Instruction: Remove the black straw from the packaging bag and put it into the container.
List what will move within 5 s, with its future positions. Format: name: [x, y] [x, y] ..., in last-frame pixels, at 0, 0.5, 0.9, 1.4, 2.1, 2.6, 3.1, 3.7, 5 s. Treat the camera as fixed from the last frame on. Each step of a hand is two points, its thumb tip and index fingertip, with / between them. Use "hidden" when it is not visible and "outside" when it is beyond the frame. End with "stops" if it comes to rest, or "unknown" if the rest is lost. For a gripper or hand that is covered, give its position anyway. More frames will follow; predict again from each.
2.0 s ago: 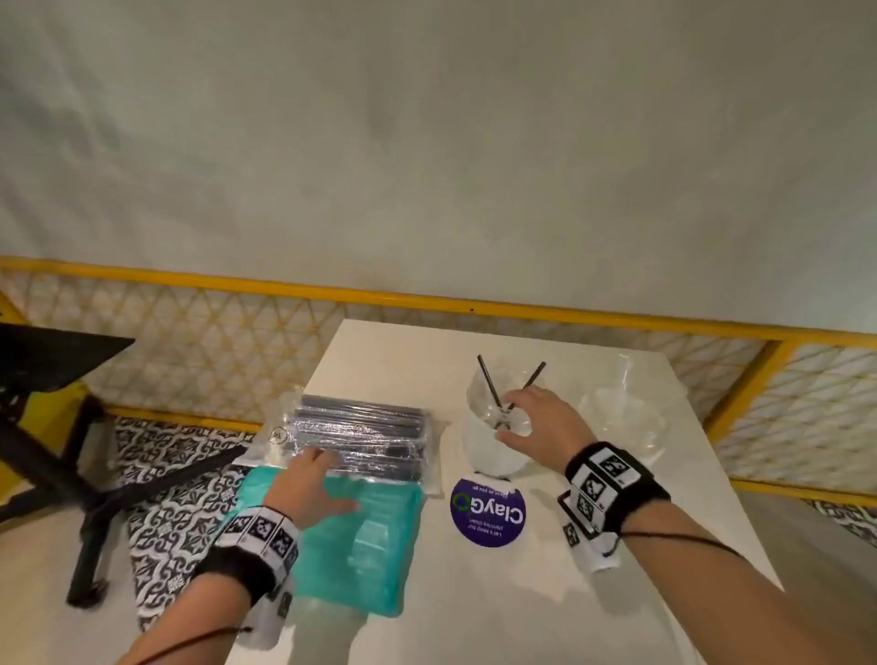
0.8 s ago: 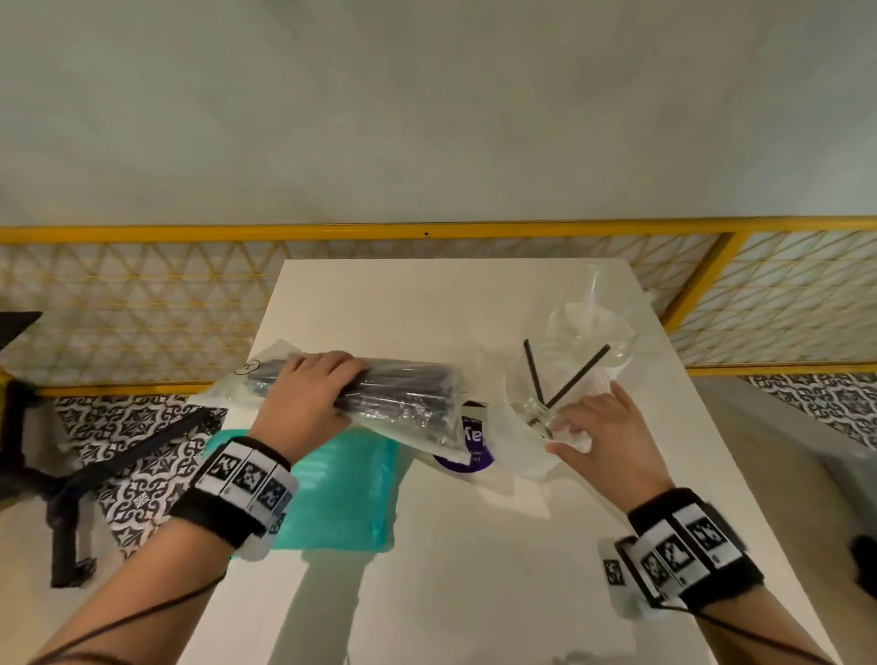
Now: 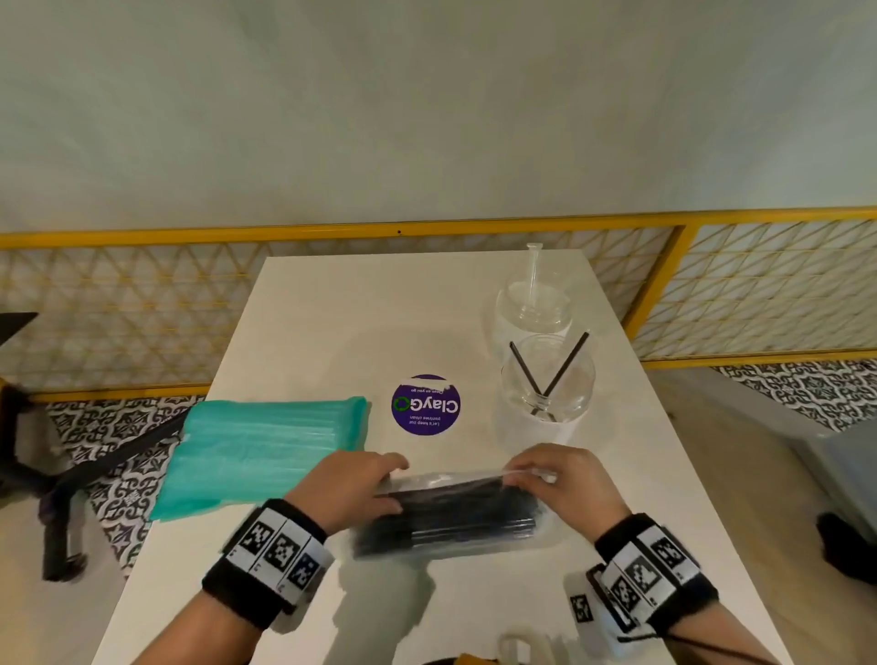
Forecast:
clear plastic zip bag: [441, 514] [456, 517] [463, 517] [474, 503] [472, 511] [486, 511] [487, 515] [489, 499] [492, 502]
bunch of black straws: hidden hidden hidden hidden [456, 481] [470, 488] [479, 471] [588, 317] [533, 373]
left hand: [405, 500]/[408, 467] [518, 500]/[505, 464] [496, 476]/[491, 473] [367, 476]/[366, 473] [404, 472]/[409, 473] [405, 486]/[410, 475] [403, 480]/[413, 449] [398, 477]/[411, 453] [414, 487]/[418, 441]
right hand: [505, 482]/[503, 478] [523, 471]/[531, 464] [544, 476]/[553, 480] [584, 468]/[589, 449] [468, 502]/[465, 462] [445, 516]/[441, 484] [478, 491]/[469, 474] [555, 300]/[562, 297] [463, 503]/[458, 481]

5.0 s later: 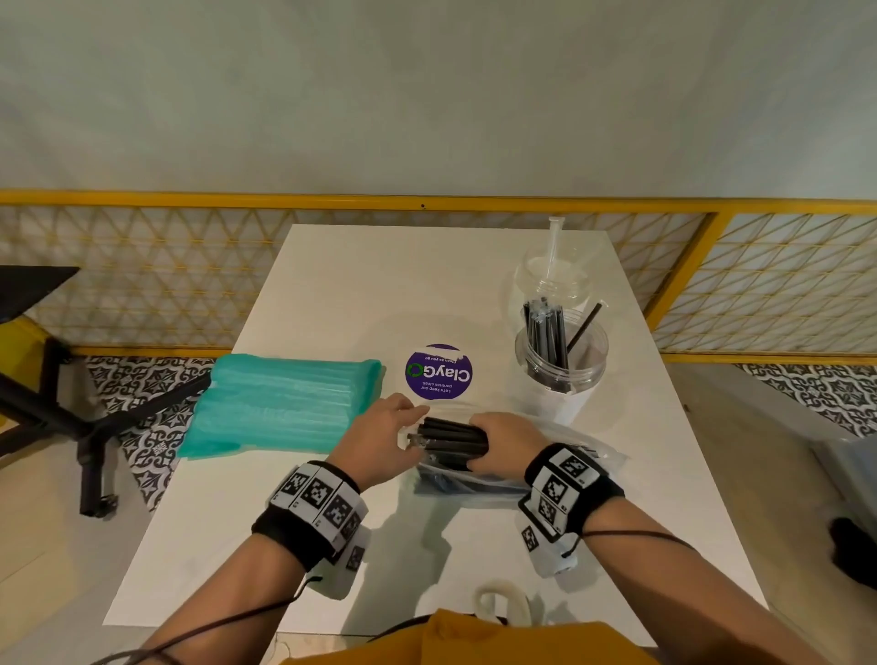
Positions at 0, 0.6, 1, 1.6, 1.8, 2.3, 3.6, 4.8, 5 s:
bunch of black straws: [480, 440] [599, 296] [598, 298] [566, 330] [568, 334] [568, 334] hidden hidden hidden
bunch of black straws: hidden hidden hidden hidden hidden hidden [470, 461] [625, 266] [578, 318]
left hand: [422, 441]/[429, 400] [425, 441]/[435, 401] [424, 441]/[434, 403] [420, 440]/[431, 402] [421, 438]/[432, 401] [420, 439]/[431, 402] [428, 461]/[440, 408] [430, 449]/[442, 395] [431, 448]/[442, 394]
right hand: [468, 461]/[465, 442] [554, 295]/[565, 279] [570, 287]/[586, 273] [544, 304]/[567, 283] [542, 291]/[591, 233] [590, 303]/[582, 294] [468, 481]/[462, 456] [587, 259]/[602, 250] [548, 320]/[567, 302]

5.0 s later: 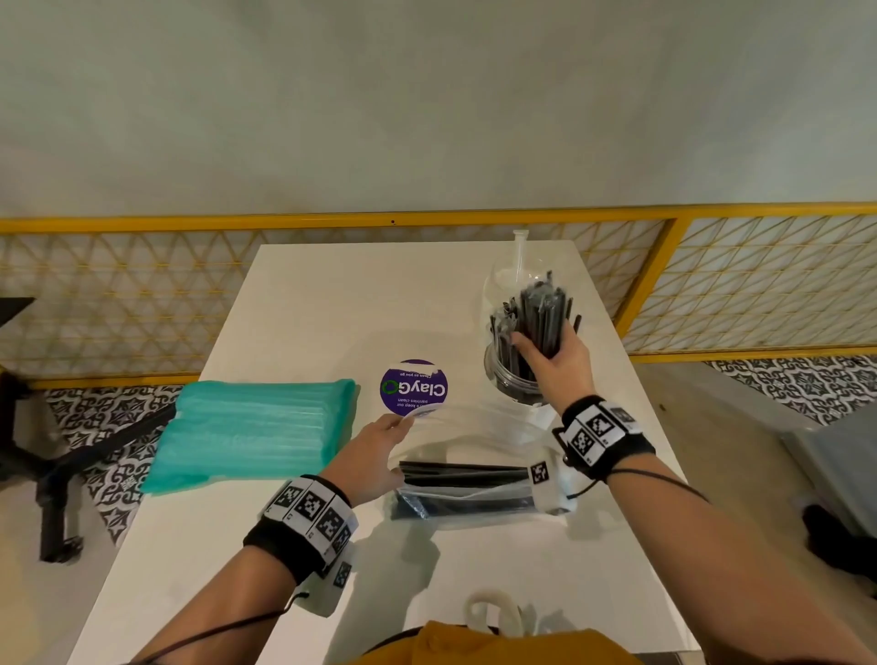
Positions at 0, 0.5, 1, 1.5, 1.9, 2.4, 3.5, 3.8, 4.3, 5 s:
bunch of black straws: hidden hidden [471, 479] [474, 478] [488, 425] [590, 280] [537, 304] [528, 324] hidden hidden
left hand: [406, 467]/[416, 411] [408, 470]/[417, 411] [417, 492]/[421, 425] [408, 501]/[418, 431] [411, 487]/[418, 410] [413, 480]/[419, 409] [411, 474]/[418, 407] [413, 473]/[419, 406] [415, 487]/[421, 408] [416, 499]/[421, 420]
right hand: [516, 332]/[533, 314] [524, 308]/[581, 258] [441, 510]/[445, 489] [444, 499]/[446, 473] [465, 443]/[465, 425] [545, 275]/[554, 266] [495, 319]/[552, 254] [499, 269]/[518, 222] [438, 406]/[430, 397] [462, 481]/[461, 469]

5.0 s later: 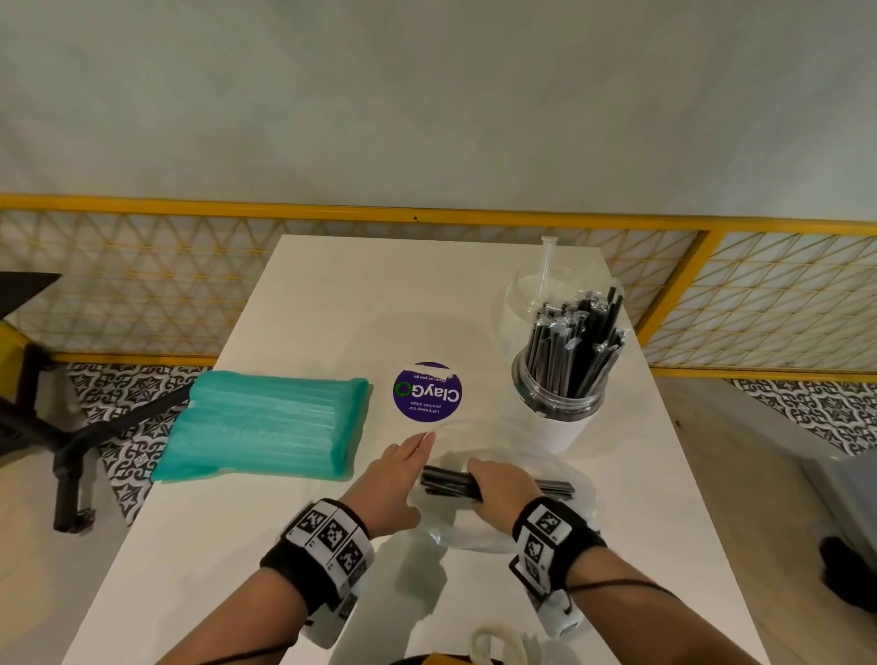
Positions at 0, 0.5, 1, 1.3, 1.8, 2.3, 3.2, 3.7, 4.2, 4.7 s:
clear plastic zip bag: [500, 487] [501, 476] [532, 500] [532, 500] [532, 500] [532, 500] [532, 500] [489, 510] [339, 571] [243, 528]
clear jar with white label: [555, 399] [555, 399] [555, 404] [552, 406] [553, 406] [553, 402] [552, 407] [555, 405] [595, 458] [632, 477]
bunch of black straws: [493, 485] [667, 293] [593, 332] [584, 330] hidden hidden hidden hidden hidden hidden
left hand: [427, 508]/[436, 426] [435, 423]/[436, 418] [578, 397]/[569, 311] [583, 388]/[567, 319] [583, 394]/[567, 321] [584, 394]/[562, 324] [572, 394]/[549, 321] [411, 540]/[451, 513] outside/[297, 580] [167, 591]/[228, 526]
right hand: [475, 491]/[473, 478] [597, 287]/[609, 297] [556, 331]/[557, 322] [536, 337]/[577, 296] [553, 319]/[549, 301] [556, 319]/[558, 298] [551, 315]/[538, 303] [542, 350]/[549, 302] [595, 408]/[605, 382] [644, 421]/[671, 389]

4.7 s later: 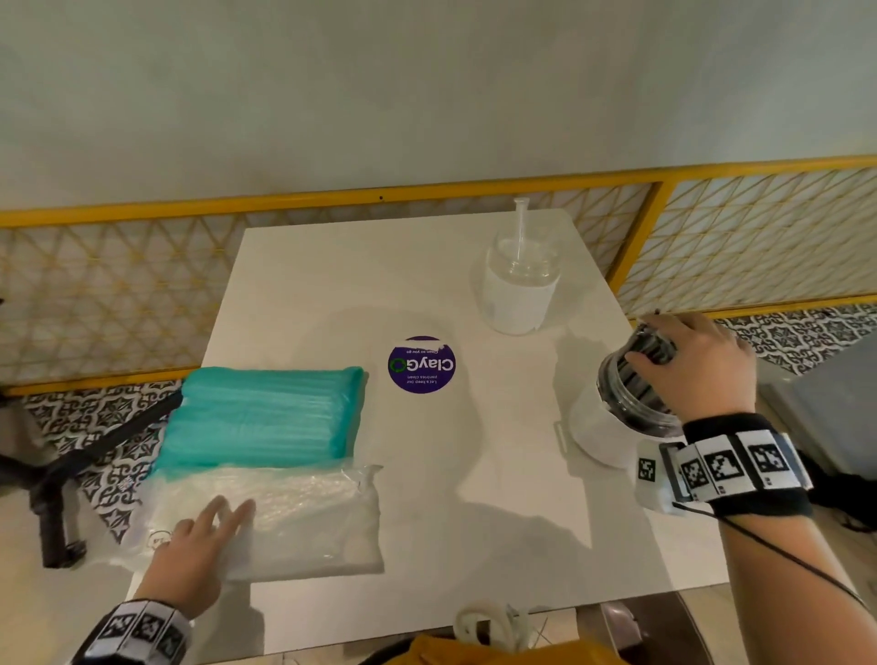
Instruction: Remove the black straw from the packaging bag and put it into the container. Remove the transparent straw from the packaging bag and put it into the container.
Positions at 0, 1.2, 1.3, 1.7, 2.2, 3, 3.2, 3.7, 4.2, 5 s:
clear plastic zip bag: [260, 522] [193, 559] stops
clear jar with white label: [623, 413] [642, 406] stops
clear jar with white label: [519, 284] [496, 305] [489, 314] [509, 380] [543, 372] stops
teal plastic bag: [262, 425] [278, 411] [275, 409] [279, 383] [380, 348] [427, 355] [457, 355] [461, 392] [436, 381] [439, 393]
left hand: [194, 595]/[244, 524] [299, 433]/[310, 356] [300, 429]/[308, 367] [315, 404]/[325, 335] [409, 373]/[410, 319] [409, 313]/[391, 287] [444, 338]/[422, 301] [453, 381]/[419, 329] [443, 402]/[402, 327] [430, 432]/[416, 379]
right hand: [631, 357]/[651, 325] [500, 303]/[491, 290] [494, 321]/[481, 307] [524, 432]/[507, 401] [422, 416]/[449, 323] [493, 423]/[484, 354] [527, 295]/[522, 275] [528, 307]/[533, 312] [527, 271]/[530, 281] [465, 397]/[468, 306]

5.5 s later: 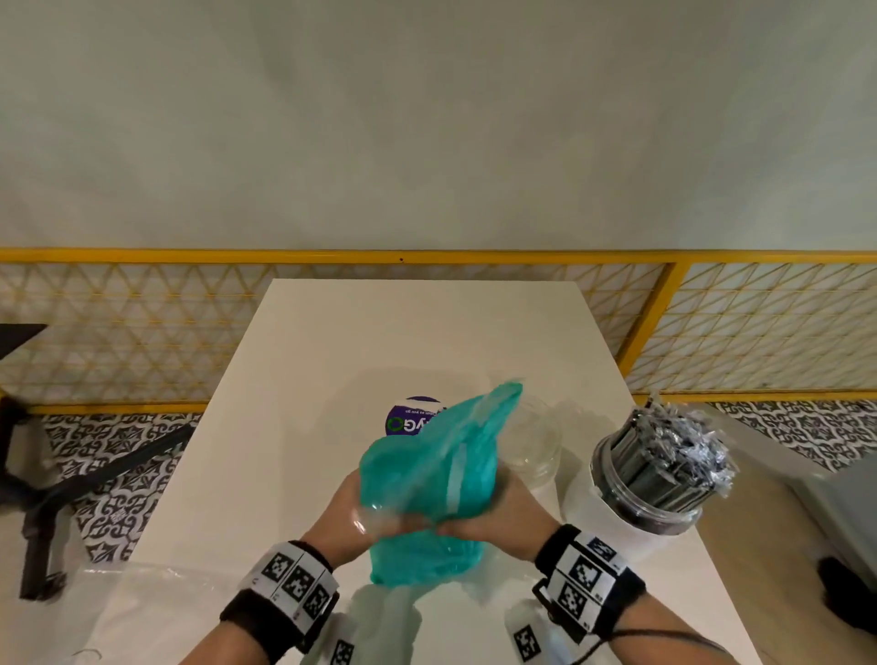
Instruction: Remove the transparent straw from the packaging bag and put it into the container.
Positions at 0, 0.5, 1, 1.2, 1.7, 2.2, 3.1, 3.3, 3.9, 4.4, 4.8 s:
teal plastic bag: [430, 494] [429, 510] [431, 517] [431, 514] [432, 516] [433, 542] [437, 554] [435, 554] [436, 553] [438, 540] [435, 532]
bunch of transparent straws: hidden hidden hidden hidden hidden hidden hidden hidden [502, 475] [518, 437] [612, 350]
left hand: [429, 530]/[420, 471] [429, 566]/[419, 507] [410, 556]/[401, 481] [371, 440]/[383, 435] [367, 426]/[386, 452] [390, 482]/[400, 480] [445, 558]/[422, 453] [441, 546]/[407, 404] [475, 508]/[467, 459] [459, 478]/[449, 450] [452, 472]/[439, 450]
right hand: [444, 529]/[446, 467] [445, 569]/[447, 495] [462, 554]/[460, 453] [498, 463]/[479, 448] [503, 434]/[482, 450] [505, 486]/[499, 503] [506, 498]/[488, 437] [459, 533]/[475, 422] [458, 507]/[473, 476] [481, 437]/[494, 425] [602, 301]/[626, 282]

